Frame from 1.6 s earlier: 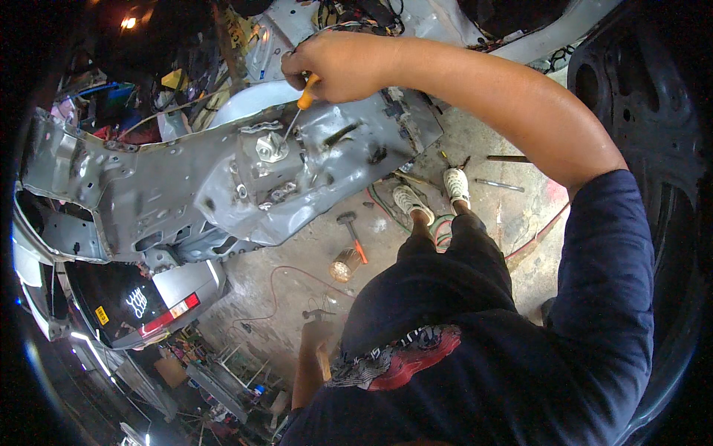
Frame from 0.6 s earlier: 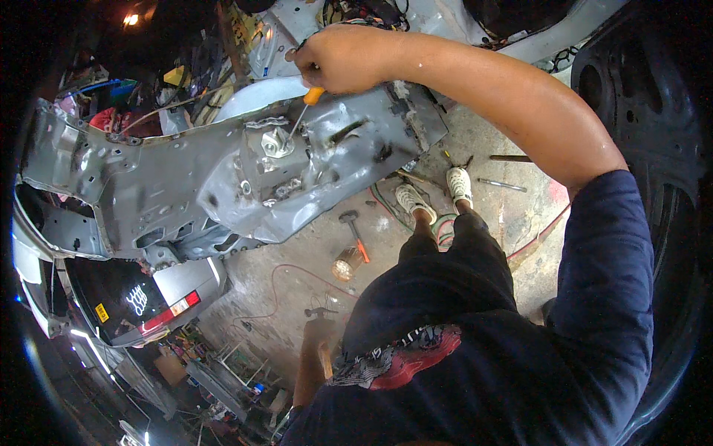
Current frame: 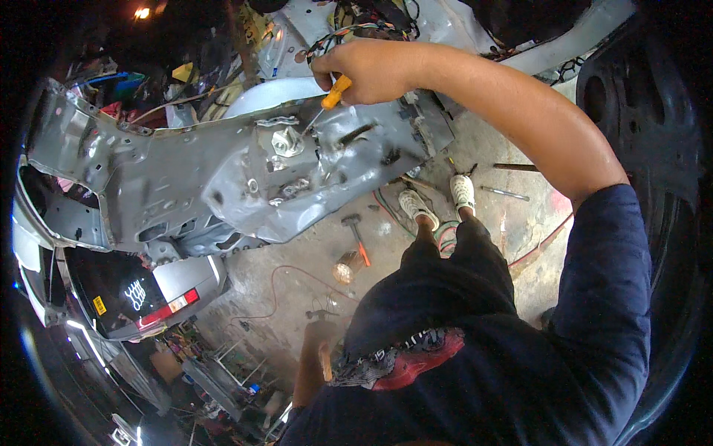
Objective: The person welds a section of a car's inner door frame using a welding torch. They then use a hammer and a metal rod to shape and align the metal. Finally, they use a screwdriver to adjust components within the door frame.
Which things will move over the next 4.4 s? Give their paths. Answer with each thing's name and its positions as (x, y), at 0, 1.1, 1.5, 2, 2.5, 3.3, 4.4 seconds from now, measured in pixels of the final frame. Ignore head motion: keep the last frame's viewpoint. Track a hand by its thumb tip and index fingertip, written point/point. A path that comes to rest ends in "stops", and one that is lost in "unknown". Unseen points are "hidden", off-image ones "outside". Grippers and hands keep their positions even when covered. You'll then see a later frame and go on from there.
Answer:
orange-handled screwdriver: (326, 105) (336, 111) (332, 104) (316, 108) (320, 121) (307, 111) (299, 120)
wooden-handled body hammer: (323, 332) (321, 325) (323, 335) (324, 325) (321, 325) (308, 320) (316, 294)
left hand: (334, 329)/(331, 328) (330, 325)/(330, 323) (334, 327)/(333, 326) (334, 321)/(333, 320) (331, 323)/(328, 320) (319, 316)/(317, 313) (327, 290)/(326, 294)
right hand: (326, 97)/(336, 85) (343, 113)/(343, 101) (356, 108)/(343, 97) (340, 111)/(322, 101) (342, 123)/(325, 110) (320, 115)/(314, 102) (304, 135)/(303, 123)

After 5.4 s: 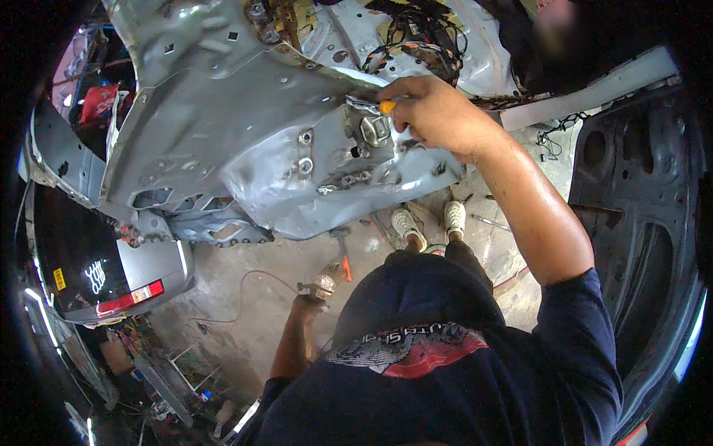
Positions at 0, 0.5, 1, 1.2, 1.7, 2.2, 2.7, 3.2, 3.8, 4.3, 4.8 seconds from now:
orange-handled screwdriver: (384, 107) (398, 91) (410, 94) (412, 85) (395, 113) (381, 120) (390, 102) (366, 121) (446, 119) (412, 124) (429, 158)
wooden-handled body hammer: (311, 308) (320, 305) (318, 305) (309, 304) (317, 299) (321, 295) (315, 297) (315, 297) (305, 296) (287, 323) (296, 314)
left hand: (324, 305)/(321, 302) (331, 302)/(330, 297) (328, 301)/(324, 296) (324, 303)/(322, 294) (328, 295)/(324, 295) (332, 287)/(328, 289) (327, 293)/(325, 291) (329, 288)/(327, 286) (317, 293)/(314, 292) (306, 316)/(304, 316) (313, 311)/(311, 312)
right hand: (395, 112)/(384, 102) (417, 88)/(396, 88) (435, 96)/(408, 86) (437, 81)/(408, 80) (405, 119)/(396, 104) (379, 140)/(376, 115) (398, 118)/(387, 102) (365, 134)/(363, 127) (457, 137)/(437, 118) (427, 138)/(410, 121) (435, 167)/(421, 152)

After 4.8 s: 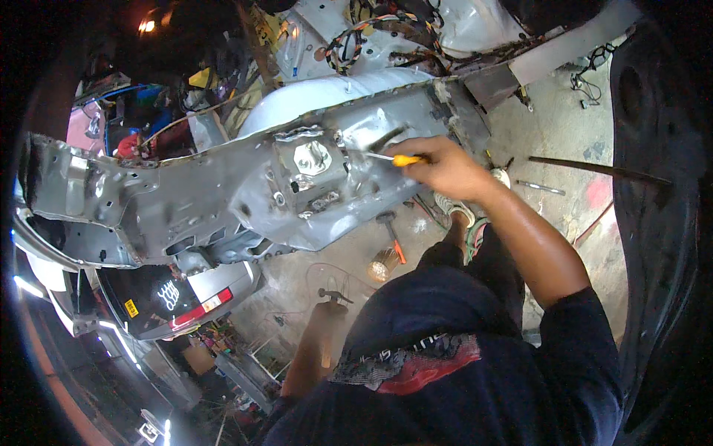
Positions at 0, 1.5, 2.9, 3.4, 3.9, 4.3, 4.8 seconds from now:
orange-handled screwdriver: (397, 161) (380, 154) (416, 171) (385, 155) (440, 177) (380, 237) (387, 162)
wooden-handled body hammer: (331, 314) (335, 315) (350, 306) (373, 311) (378, 299) (384, 302) (377, 301)
left hand: (346, 311)/(345, 311) (349, 312)/(347, 313) (366, 300)/(362, 302) (385, 313)/(383, 310) (390, 296)/(386, 295) (394, 301)/(391, 299) (385, 295)/(384, 298)
right hand: (405, 170)/(388, 155) (393, 166)/(378, 154) (426, 181)/(409, 160) (394, 165)/(378, 146) (447, 191)/(429, 165) (394, 249)/(371, 224) (402, 184)/(393, 151)

